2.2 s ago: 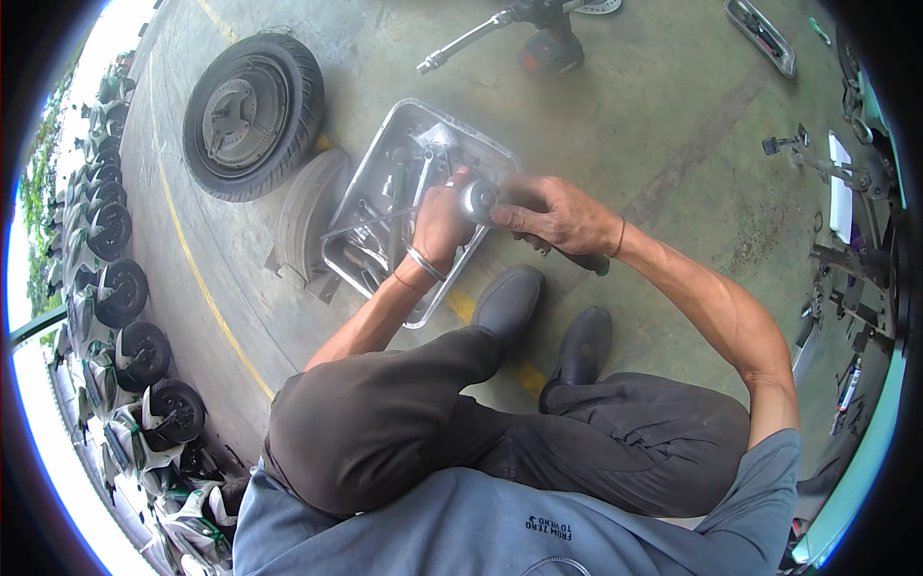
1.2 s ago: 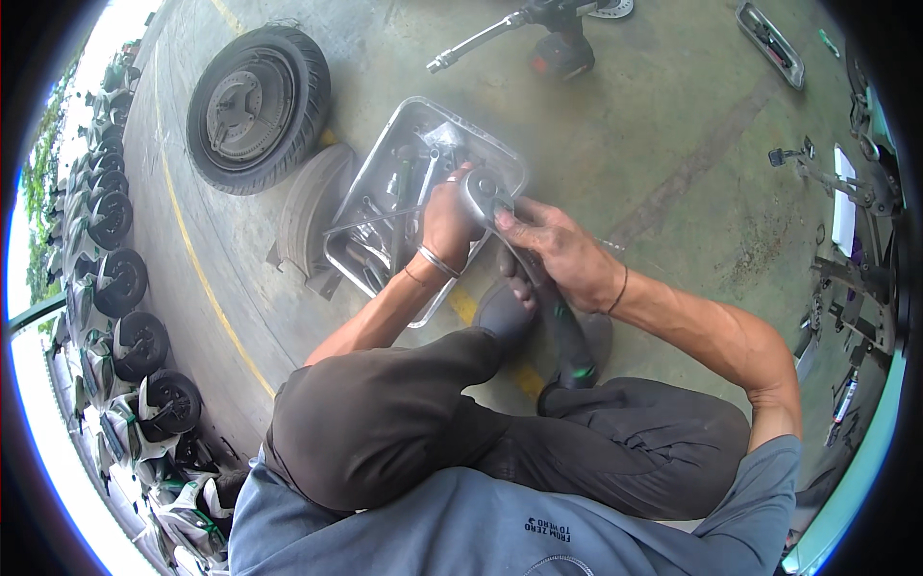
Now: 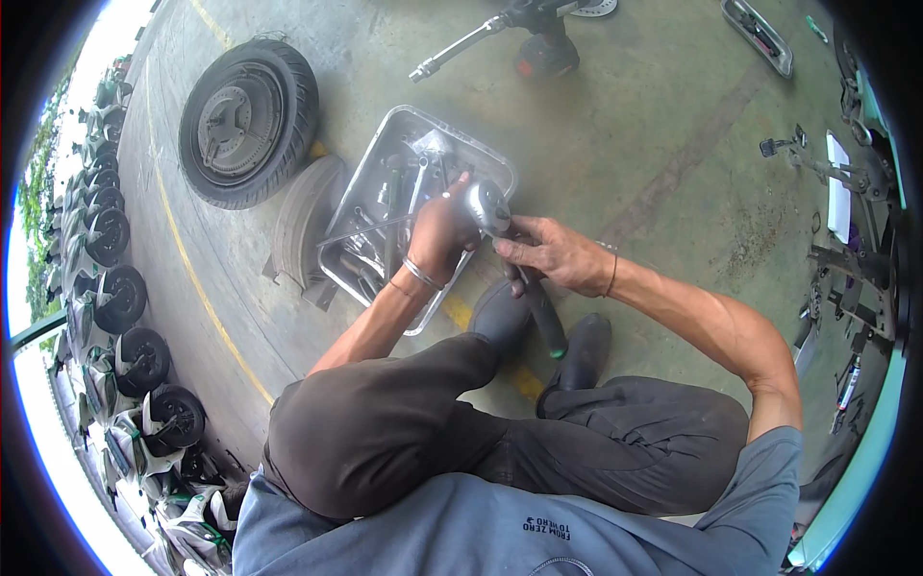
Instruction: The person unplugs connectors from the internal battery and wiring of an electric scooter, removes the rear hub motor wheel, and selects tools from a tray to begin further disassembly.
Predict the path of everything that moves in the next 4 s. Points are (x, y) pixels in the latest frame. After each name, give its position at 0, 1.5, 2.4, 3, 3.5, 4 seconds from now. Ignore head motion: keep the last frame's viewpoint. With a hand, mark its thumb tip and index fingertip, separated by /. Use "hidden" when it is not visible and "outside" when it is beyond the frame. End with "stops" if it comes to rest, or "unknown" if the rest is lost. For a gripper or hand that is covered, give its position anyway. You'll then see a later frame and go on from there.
ratchet wrench with black and green handle: (522, 268) (515, 173) (548, 157) (548, 159) (513, 194) (477, 212)
cordless impact wrench with extension bar: (541, 23) (604, 137) (621, 135) stops
left hand: (466, 202)/(478, 188) (471, 76)/(504, 85) (547, 77)/(553, 90) (549, 81)/(558, 91) (465, 110)/(479, 121) (392, 144)/(413, 145)
right hand: (500, 245)/(489, 251) (599, 180)/(591, 158) (597, 167)/(595, 151) (595, 168)/(597, 151) (587, 232)/(632, 201) (524, 243)/(513, 207)

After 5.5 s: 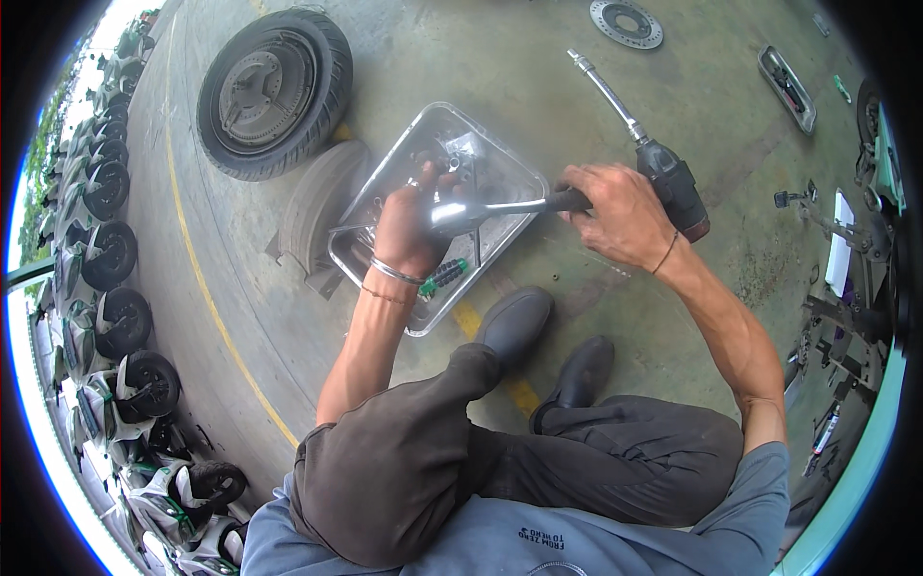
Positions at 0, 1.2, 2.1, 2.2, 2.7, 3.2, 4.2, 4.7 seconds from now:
ratchet wrench with black and green handle: (516, 207) (528, 246) (565, 235) (566, 241) (502, 253) (504, 256) (520, 217) (528, 205)
left hand: (432, 166)/(443, 167) (465, 178)/(477, 176) (482, 190)/(505, 192) (470, 191)/(496, 194) (440, 194)/(455, 199) (437, 200)/(453, 202) (425, 193)/(438, 192) (410, 186)/(423, 181)
right hand: (577, 213)/(569, 185) (500, 253)/(501, 248) (561, 254)/(561, 244) (541, 258)/(543, 244) (509, 269)/(513, 258) (536, 268)/(538, 247) (609, 160)/(606, 168) (622, 169)/(612, 165)

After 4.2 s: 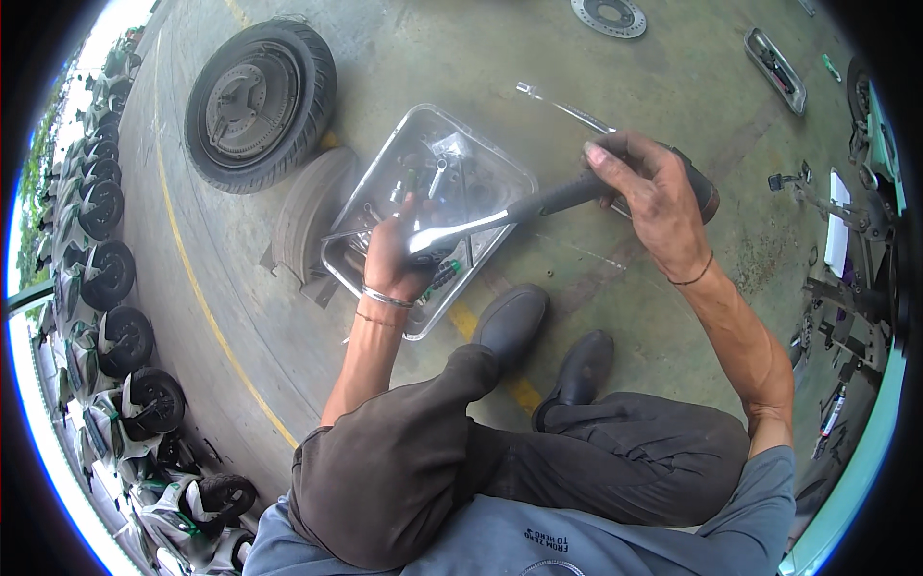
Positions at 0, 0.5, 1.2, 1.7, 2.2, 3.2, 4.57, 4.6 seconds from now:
ratchet wrench with black and green handle: (508, 216) (516, 202) (513, 236) (507, 270) (481, 309) (470, 307) (455, 311) (454, 310)
cordless impact wrench with extension bar: (663, 167) (663, 167) (657, 169) (642, 189) (652, 262) (651, 265) (657, 194) (658, 193)
left hand: (413, 197)/(425, 195) (397, 190)/(409, 185) (417, 188)/(429, 189) (447, 192)/(458, 202) (520, 273)/(506, 289) (472, 219)/(484, 238) (438, 232)/(456, 244) (440, 231)/(458, 243)
right hand: (595, 152)/(593, 160) (608, 160)/(599, 157) (636, 200)/(638, 182) (618, 220)/(625, 200) (631, 283)/(640, 265) (633, 280)/(638, 261) (629, 214)/(632, 200) (630, 216)/(634, 198)

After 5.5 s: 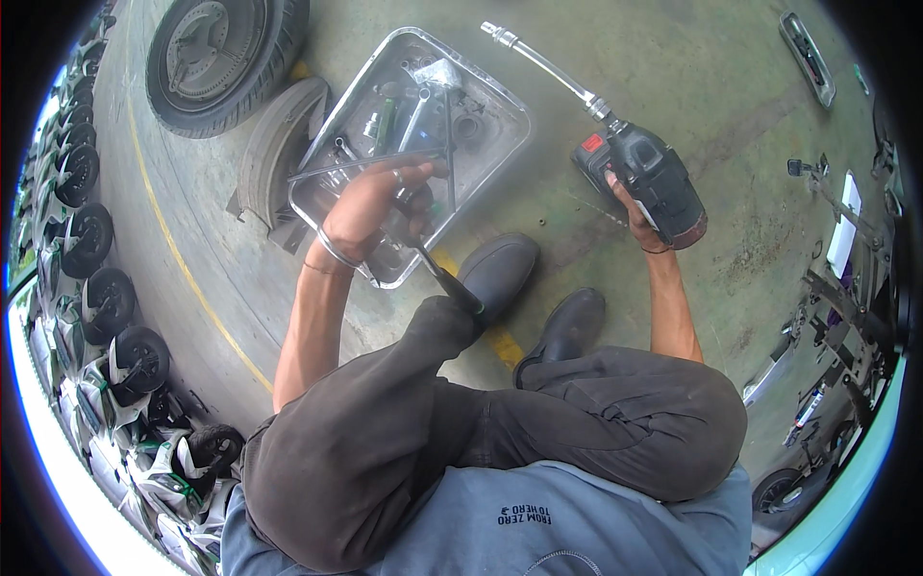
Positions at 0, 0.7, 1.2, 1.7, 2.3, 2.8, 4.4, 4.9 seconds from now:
ratchet wrench with black and green handle: (433, 265) (582, 175) (588, 176) (588, 173) (590, 180) (595, 189) (508, 212) (503, 212)
left hand: (428, 165)/(443, 176) (603, 62)/(599, 97) (611, 73)/(599, 104) (609, 75)/(598, 105) (610, 82)/(598, 110) (611, 92)/(611, 113) (414, 179)/(431, 185) (404, 173)/(437, 172)
right hand: (616, 182)/(616, 178) (611, 188)/(615, 174) (610, 182)/(609, 171) (606, 187)/(609, 174) (607, 185)/(608, 171) (606, 182)/(611, 167) (582, 199)/(581, 194) (574, 201)/(568, 199)

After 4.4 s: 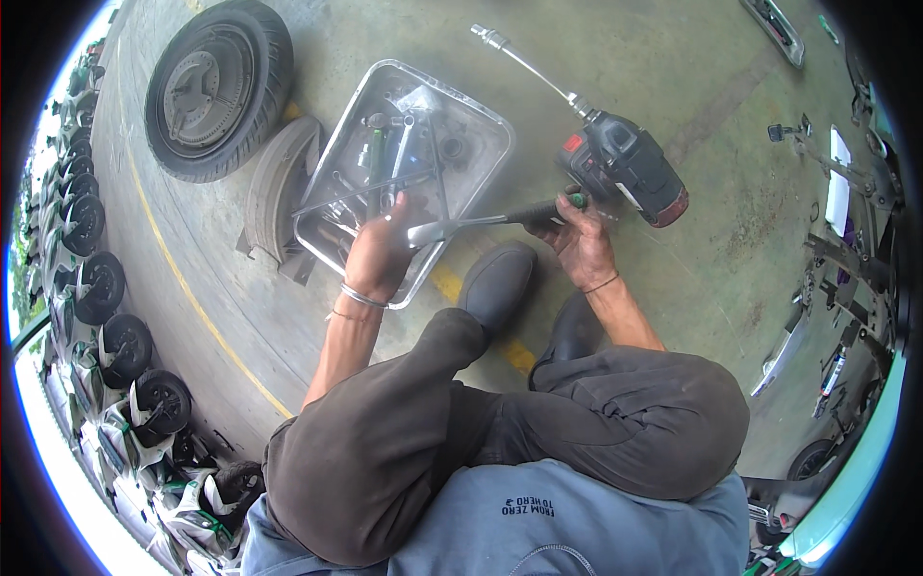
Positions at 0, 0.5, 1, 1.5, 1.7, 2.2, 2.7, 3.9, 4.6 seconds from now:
ratchet wrench with black and green handle: (498, 220) (492, 221) (492, 215) (463, 222) (464, 214) (439, 221) (443, 178) (444, 198) (476, 177)
left hand: (406, 200)/(423, 205) (396, 196)/(427, 192) (388, 198)/(412, 199) (384, 212)/(401, 216) (362, 214)/(382, 215) (353, 167)/(387, 163) (310, 172)/(334, 164) (382, 192)/(406, 193) (383, 190)/(405, 190)
right hand: (566, 199)/(565, 194) (559, 202)/(554, 201) (568, 189)/(564, 176) (519, 199)/(513, 174) (545, 179)/(532, 177) (498, 239)/(484, 239) (534, 211)/(540, 147) (652, 183)/(665, 135) (756, 199)/(757, 173)

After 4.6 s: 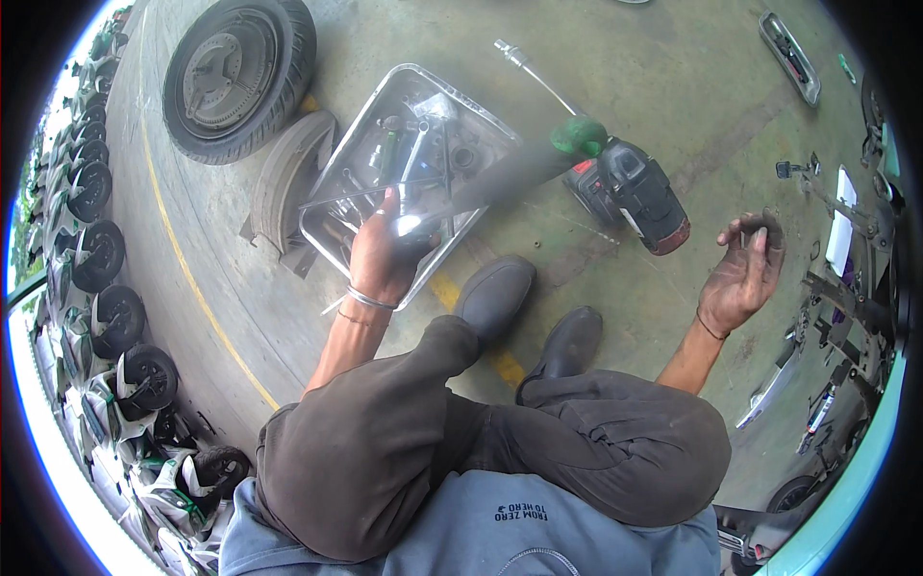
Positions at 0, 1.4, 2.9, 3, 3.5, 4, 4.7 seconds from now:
ratchet wrench with black and green handle: (483, 190) (483, 228) (491, 217) (492, 219) (495, 228) stops
left hand: (392, 194)/(413, 196) (370, 200)/(399, 201) stops
right hand: (755, 232)/(757, 207) (563, 208)/(535, 222) (610, 216)/(613, 198) (610, 213)/(611, 197) (604, 206)/(595, 191) (605, 206)/(598, 187) (602, 200)/(595, 183)

